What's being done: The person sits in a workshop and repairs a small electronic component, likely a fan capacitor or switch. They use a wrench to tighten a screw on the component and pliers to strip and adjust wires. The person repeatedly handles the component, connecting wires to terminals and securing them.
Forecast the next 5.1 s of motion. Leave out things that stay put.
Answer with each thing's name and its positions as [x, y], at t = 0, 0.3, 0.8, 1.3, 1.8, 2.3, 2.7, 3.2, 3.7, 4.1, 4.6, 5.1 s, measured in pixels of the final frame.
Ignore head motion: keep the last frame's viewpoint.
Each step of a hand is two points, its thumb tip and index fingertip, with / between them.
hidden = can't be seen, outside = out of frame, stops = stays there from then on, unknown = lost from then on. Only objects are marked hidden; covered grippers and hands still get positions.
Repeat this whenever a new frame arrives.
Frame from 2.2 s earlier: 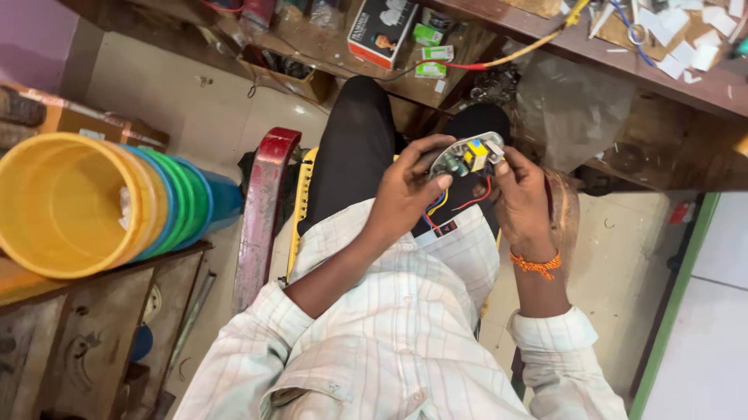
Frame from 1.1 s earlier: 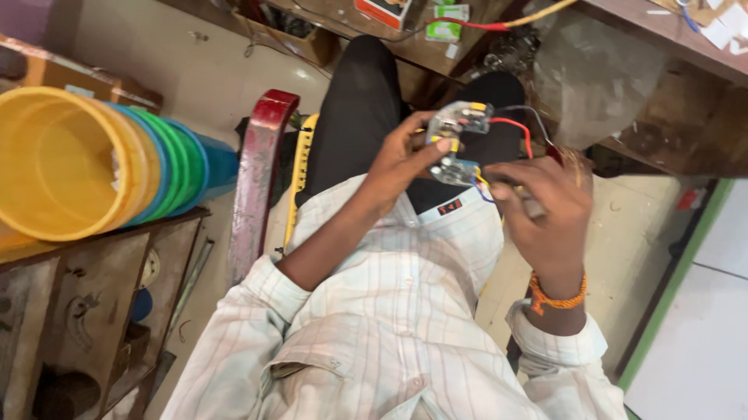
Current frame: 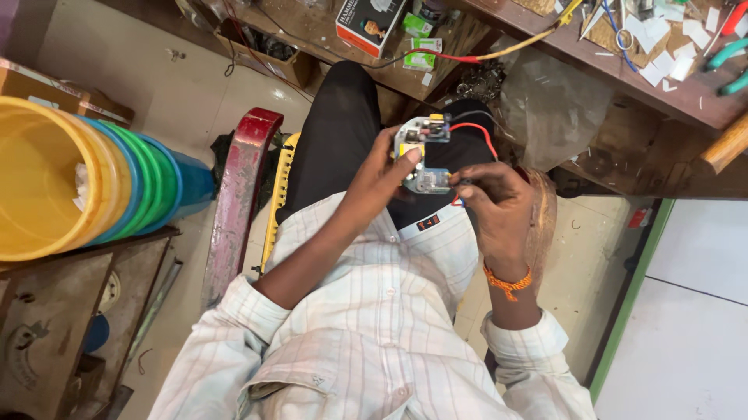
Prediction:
small circuit board with coloured wires: [423, 152] [435, 190] [437, 189] [433, 193] [434, 186] [436, 186] [439, 203] [428, 189] [487, 293] [507, 340] [502, 343] [498, 342]
left hand: [416, 151]/[407, 121] [418, 177]/[412, 135] [439, 189]/[443, 177] [439, 189]/[442, 179] [441, 190]/[442, 177] [432, 178]/[429, 166] [434, 197]/[435, 178] [409, 218]/[418, 159] [435, 388]/[490, 282] outside/[501, 401] [450, 404]/[491, 402] outside/[477, 404]
right hand: [458, 187]/[468, 177] [458, 191]/[468, 184] [447, 188]/[459, 184] [444, 192]/[460, 186] [445, 190]/[457, 187] [443, 189]/[444, 167] [447, 193]/[450, 185] [491, 193]/[483, 188] outside outside outside outside

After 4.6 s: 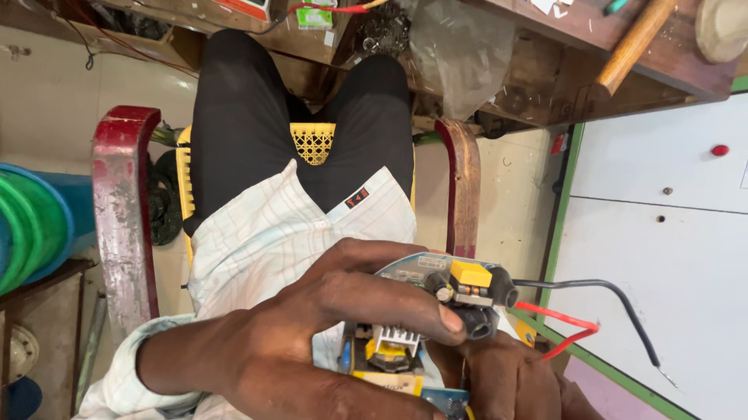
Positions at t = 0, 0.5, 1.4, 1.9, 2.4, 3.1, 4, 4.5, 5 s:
small circuit board with coloured wires: [423, 321] [419, 321] [362, 305] [362, 357] [329, 128] [267, 165] [257, 192] [268, 219] [263, 217]
left hand: [371, 418]/[414, 402] outside/[400, 408] outside/[351, 378] outside [324, 157]/[291, 96] [245, 131]/[263, 125] [246, 165]/[257, 155] [253, 194]/[257, 189] [227, 196]/[238, 189]
right hand: outside outside [507, 384]/[495, 377] outside [409, 116]/[412, 102] [280, 176]/[295, 103] outside unknown

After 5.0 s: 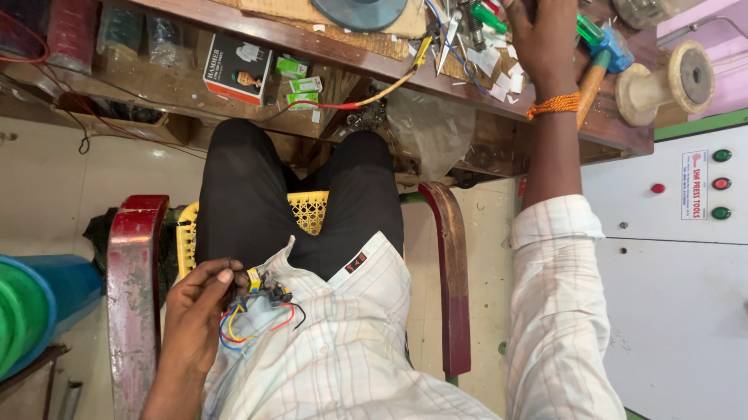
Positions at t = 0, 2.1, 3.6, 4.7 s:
steel scissors: [450, 33] [495, 63] [302, 266] [425, 244]
left hand: [227, 275]/[237, 267] [238, 268]/[250, 260] [250, 277]/[257, 277] [247, 272]/[255, 268]

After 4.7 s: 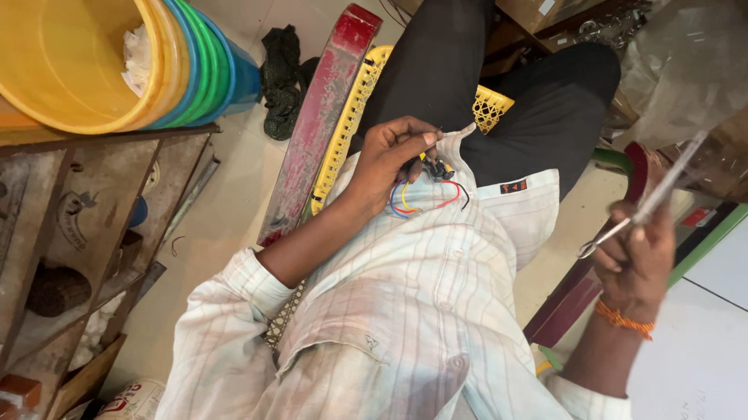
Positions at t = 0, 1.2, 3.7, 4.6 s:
small circuit board with coloured wires: [430, 165] [439, 161] [420, 136] [418, 109]
steel scissors: [645, 210] [453, 132] hidden hidden
left hand: [429, 139]/[434, 139] [447, 135]/[442, 137] [411, 168]/[414, 155] [409, 154]/[392, 100]
right hand: [639, 234]/[662, 179] [467, 170]/[466, 120] [696, 103]/[708, 88] [462, 135]/[460, 120]

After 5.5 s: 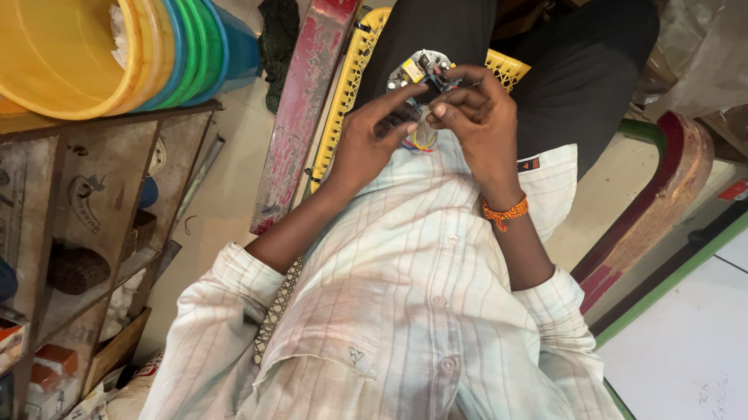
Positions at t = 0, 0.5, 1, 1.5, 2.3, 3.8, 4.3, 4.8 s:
left hand: [415, 131]/[420, 88] [422, 131]/[432, 94] [419, 127]/[412, 114] [418, 126]/[413, 116] [413, 124]/[412, 111] [422, 116]/[424, 105] [419, 119]/[417, 103] [416, 121]/[416, 107]
right hand: [440, 105]/[448, 75] [444, 106]/[484, 42] [430, 104]/[456, 45] [434, 103]/[445, 66] [435, 99]/[499, 29] [444, 103]/[440, 102] [476, 84]/[459, 96] [434, 104]/[431, 106]

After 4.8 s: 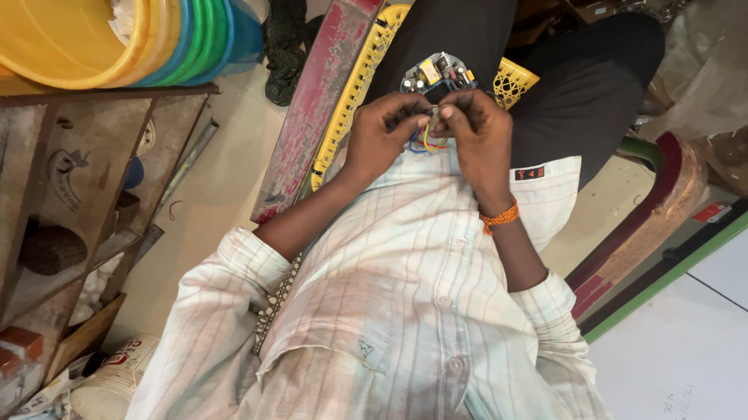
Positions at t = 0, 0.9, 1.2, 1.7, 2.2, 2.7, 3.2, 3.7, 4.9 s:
left hand: [424, 119]/[426, 105] [424, 123]/[425, 107] [408, 112]/[413, 104] [420, 120]/[423, 110] [428, 119]/[434, 114] [427, 116]/[430, 112] [421, 107]/[427, 108] [414, 110]/[425, 119] [424, 119]/[422, 114]
right hand: [445, 104]/[441, 106] [444, 107]/[445, 99] [437, 109]/[440, 98] [441, 107]/[443, 100] [451, 98]/[453, 97] [451, 105]/[458, 100] [451, 103]/[457, 100] [449, 109]/[454, 105] [441, 113]/[442, 110]

